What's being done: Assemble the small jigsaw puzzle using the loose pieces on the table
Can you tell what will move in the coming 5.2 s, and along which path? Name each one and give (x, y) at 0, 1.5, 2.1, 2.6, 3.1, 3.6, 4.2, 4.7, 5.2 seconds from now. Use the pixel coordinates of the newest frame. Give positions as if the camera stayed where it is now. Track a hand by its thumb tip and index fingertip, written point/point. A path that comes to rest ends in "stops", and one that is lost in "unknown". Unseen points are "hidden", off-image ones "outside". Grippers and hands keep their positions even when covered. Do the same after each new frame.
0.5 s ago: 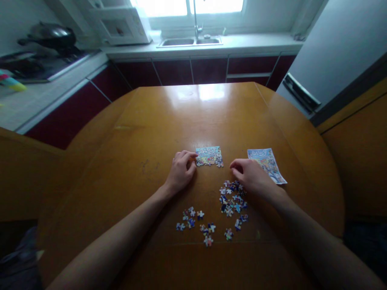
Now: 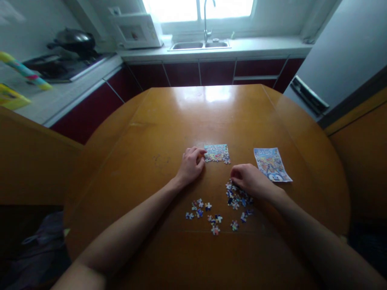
left hand: (203, 158)/(206, 155) (203, 158)/(208, 155) (218, 175)/(222, 171) (221, 224)/(220, 225) (220, 235)/(221, 234) (218, 213)/(216, 223) (235, 207)/(235, 202) (233, 210)/(226, 204) (238, 213)/(233, 205)
right hand: (234, 178)/(232, 181) (207, 213)/(208, 215) (225, 177)/(222, 180) (240, 162)/(239, 166) (241, 162)/(243, 171) (246, 158)/(249, 166) stops

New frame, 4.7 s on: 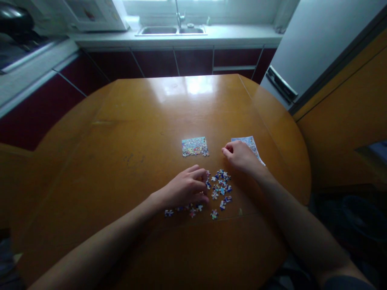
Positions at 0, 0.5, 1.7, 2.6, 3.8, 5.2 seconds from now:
left hand: (211, 201)/(206, 197) (216, 204)/(213, 196) (215, 201)/(213, 196) (205, 184)/(205, 184) (205, 180)/(204, 179) (202, 178)/(203, 177)
right hand: (223, 150)/(226, 158) (223, 150)/(225, 158) (222, 151)/(224, 158) (220, 160)/(220, 162) (221, 158)/(223, 162) (224, 156)/(226, 160)

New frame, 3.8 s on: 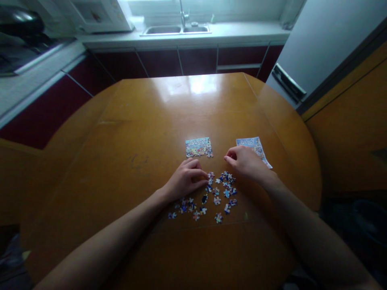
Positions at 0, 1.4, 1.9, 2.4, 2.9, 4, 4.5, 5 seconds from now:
white and blue puzzle piece: (210, 182) (210, 182) (210, 182) (208, 179) (203, 169) (201, 168) (207, 177) (203, 169)
left hand: (209, 182)/(208, 181) (206, 179)/(207, 179) (204, 181)/(206, 180) (204, 181)/(204, 180) (203, 173)/(201, 171) (203, 174)/(200, 168) (207, 182)/(206, 177) (204, 173)/(202, 169)
right hand: (225, 159)/(228, 164) (229, 157)/(230, 161) (229, 155)/(231, 162) (226, 156)/(229, 163) (203, 172)/(202, 171) (212, 152)/(211, 160) (230, 142)/(230, 149) (234, 141)/(233, 147)

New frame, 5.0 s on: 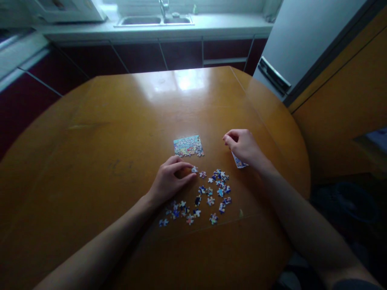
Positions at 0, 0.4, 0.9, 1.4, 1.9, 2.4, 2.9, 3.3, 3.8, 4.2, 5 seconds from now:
left hand: (195, 174)/(193, 170) (192, 177)/(195, 171) (192, 172)/(193, 176) (191, 169)/(191, 176) (190, 168)/(189, 175) (186, 167)/(186, 175) (187, 170)/(186, 179) stops
right hand: (225, 137)/(224, 144) (235, 126)/(231, 132) (239, 124)/(235, 129) (256, 123)/(254, 122) (264, 122)/(260, 118) stops

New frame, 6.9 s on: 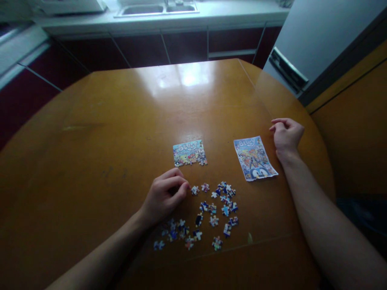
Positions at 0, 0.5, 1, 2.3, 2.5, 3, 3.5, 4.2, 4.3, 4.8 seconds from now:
pale multicolored puzzle piece: (213, 221) (213, 221) (213, 221) (213, 221) (213, 221) (213, 221) (213, 221) (214, 222) (215, 222) (199, 186)
left hand: (187, 183)/(188, 193) (187, 183)/(187, 192) (187, 183)/(188, 192) (189, 184)/(188, 193) (189, 184)/(188, 192) (188, 183)/(188, 191) (184, 178)/(187, 185) (186, 179)/(189, 187) (186, 180)/(189, 187) (196, 190)/(196, 183)
right hand: (277, 127)/(271, 123) (280, 121)/(275, 118) (225, 178)/(223, 183) (227, 190)/(232, 184) (226, 197)/(231, 183) (220, 185)/(222, 186) (212, 194)/(211, 197) (218, 222)/(215, 230) (219, 221)/(217, 230) (196, 197)/(195, 190)

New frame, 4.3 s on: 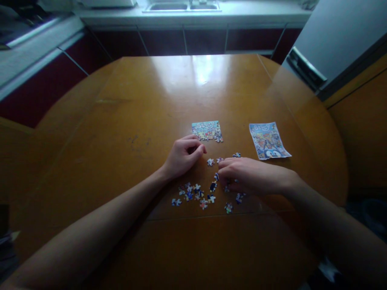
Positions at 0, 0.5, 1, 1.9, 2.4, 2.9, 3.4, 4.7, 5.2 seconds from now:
pale multicolored puzzle piece: (227, 188) (215, 154) (215, 153) (215, 154) (214, 156) (213, 155) (213, 153) (212, 140) (212, 140)
left hand: (204, 146)/(206, 154) (213, 156)/(212, 151) (211, 155)/(212, 153) (210, 154)/(210, 154) (210, 154)/(210, 154) (209, 151)/(209, 152) (213, 156)/(211, 153) (200, 142)/(205, 146) (200, 142)/(205, 146)
right hand: (231, 186)/(230, 192) (214, 158)/(212, 156) (214, 155)/(212, 149) (219, 158)/(214, 153) (216, 160)/(212, 155) (215, 160)/(213, 155) (215, 156)/(213, 154) (216, 141)/(212, 146) (219, 141)/(211, 144)

